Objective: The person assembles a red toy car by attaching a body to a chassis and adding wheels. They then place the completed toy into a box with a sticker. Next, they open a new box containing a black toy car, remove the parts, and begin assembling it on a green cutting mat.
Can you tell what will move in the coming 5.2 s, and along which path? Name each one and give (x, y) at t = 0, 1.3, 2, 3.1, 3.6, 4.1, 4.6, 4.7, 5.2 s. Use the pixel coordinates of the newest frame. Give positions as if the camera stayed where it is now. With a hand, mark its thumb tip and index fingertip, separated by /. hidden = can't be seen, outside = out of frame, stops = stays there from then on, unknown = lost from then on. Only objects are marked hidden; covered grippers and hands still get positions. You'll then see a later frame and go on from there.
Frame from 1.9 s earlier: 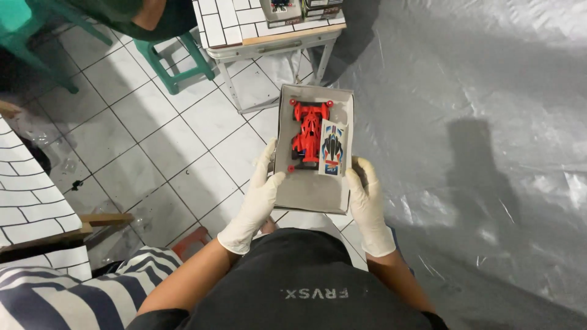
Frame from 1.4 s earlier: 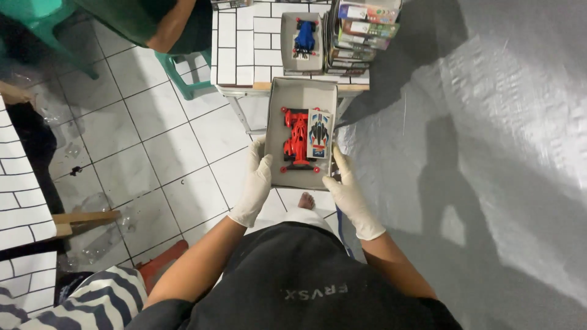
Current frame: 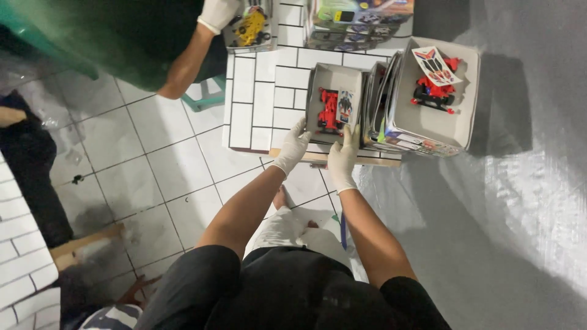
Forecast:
left hand: (311, 131)/(306, 116) outside outside outside outside outside outside outside outside
right hand: (337, 142)/(346, 125) outside outside outside outside outside outside outside outside

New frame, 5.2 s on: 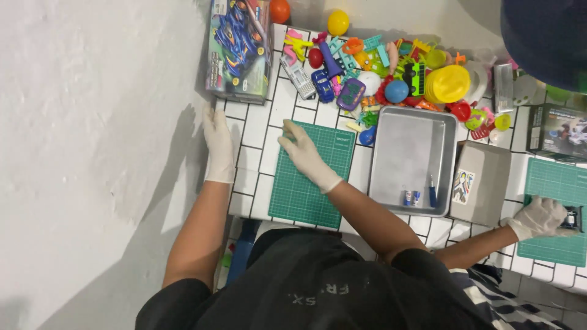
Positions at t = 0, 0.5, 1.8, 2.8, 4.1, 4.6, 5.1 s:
box lid with blue race car picture: (239, 42) (239, 56) (247, 160) (251, 148) (257, 154) (259, 155) (261, 157)
left hand: (217, 108)/(204, 105) (213, 90)/(205, 77) (241, 190)/(234, 173) (243, 192)/(235, 177) (261, 204)/(232, 182) stops
right hand: (280, 137)/(285, 122) (257, 92)/(267, 76) (280, 201)/(290, 175) (282, 203)/(292, 181) stops

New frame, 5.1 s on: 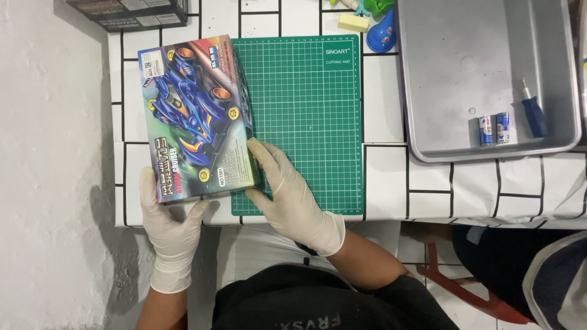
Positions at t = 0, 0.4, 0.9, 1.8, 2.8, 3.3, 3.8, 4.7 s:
box lid with blue race car picture: (197, 118) (197, 119) (196, 120) (49, 124) (122, 140) (122, 140) (131, 132) (78, 147)
gray cardboard box base: hidden hidden hidden (180, 134) (503, 18) (495, 34) (498, 58) (160, 127)
black toy car chassis: hidden hidden hidden (197, 133) (477, 26) (431, 62) stops
red toy car body shell: hidden hidden hidden (207, 91) outside (428, 7) (426, 17) (426, 17)
left hand: (209, 199)/(145, 171) (208, 194)/(145, 170) (205, 196)/(146, 171) (130, 182)/(117, 175) (174, 224)/(198, 218) (178, 220)/(194, 204) (186, 198)/(192, 195) (136, 215)/(110, 165)
right hand: (252, 192)/(251, 139) (256, 191)/(251, 137) (249, 194)/(249, 136) (227, 170)/(238, 133) (560, 26)/outside (487, 52)/outside (501, 65)/(511, 9) (221, 217)/(242, 147)

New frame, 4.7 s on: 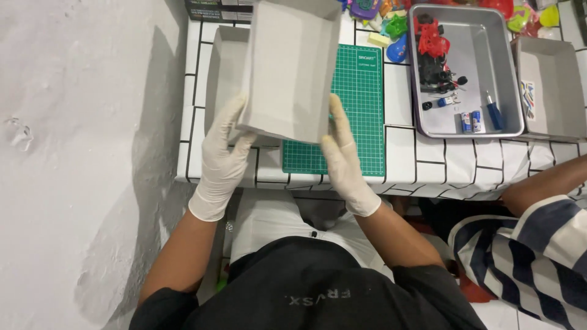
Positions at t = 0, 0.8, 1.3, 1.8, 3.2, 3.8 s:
gray cardboard box base: (292, 70) (250, 84) (249, 83) (251, 82) (237, 93) (221, 86)
left hand: (255, 135)/(241, 97) (223, 134)/(205, 106) (223, 133)/(202, 105) (224, 129)/(206, 100) (247, 150)/(230, 128) (234, 140)/(228, 139)
right hand: (324, 136)/(333, 96) (281, 142)/(290, 104) (276, 140)/(284, 103) (294, 223)/(293, 228) (336, 208)/(334, 209) (445, 103)/(444, 93)

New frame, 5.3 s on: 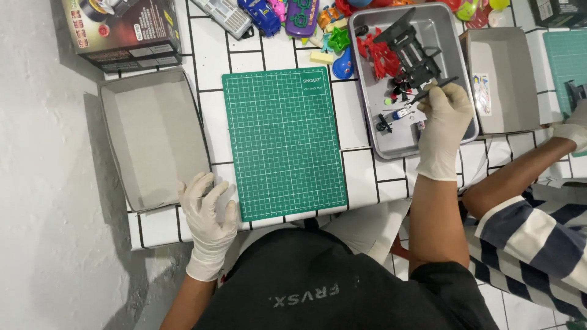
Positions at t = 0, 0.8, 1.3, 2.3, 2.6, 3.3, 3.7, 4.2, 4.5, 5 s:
black toy car chassis: (412, 53) (282, 131) (276, 126) (278, 133) stops
left hand: (232, 201)/(226, 184) (281, 164)/(277, 143) (279, 167)/(269, 140) (281, 170)/(270, 126) stops
right hand: (430, 92)/(434, 87) (291, 166)/(294, 160) (304, 176)/(306, 148) (287, 173)/(289, 130) (289, 172)/(289, 130) (289, 171)/(289, 130) (289, 171)/(288, 130) (289, 171)/(288, 130) (287, 167)/(291, 133) (417, 98)/(417, 84)

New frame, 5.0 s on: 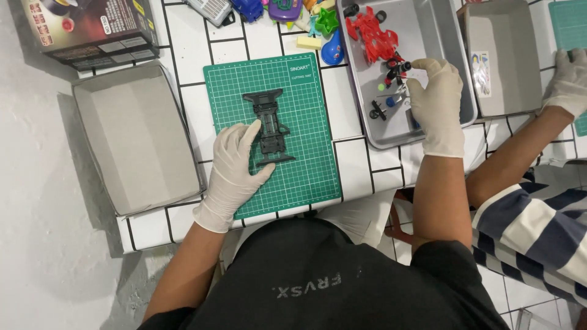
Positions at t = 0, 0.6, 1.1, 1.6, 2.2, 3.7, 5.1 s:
small black wheel: (405, 66) (404, 74) (389, 61) (310, 63) (304, 64) stops
small black wheel: hidden hidden hidden (403, 67) (403, 67) (308, 75) (303, 76)
small black tire: (381, 16) (381, 16) (381, 16) (381, 16) (381, 16) (381, 16) outside
right hand: (414, 81)/(414, 66) (393, 80)/(398, 73) (385, 64)/(387, 52) (312, 69)/(311, 55) (311, 69)/(312, 52) (309, 80)/(310, 63) (368, 0)/outside

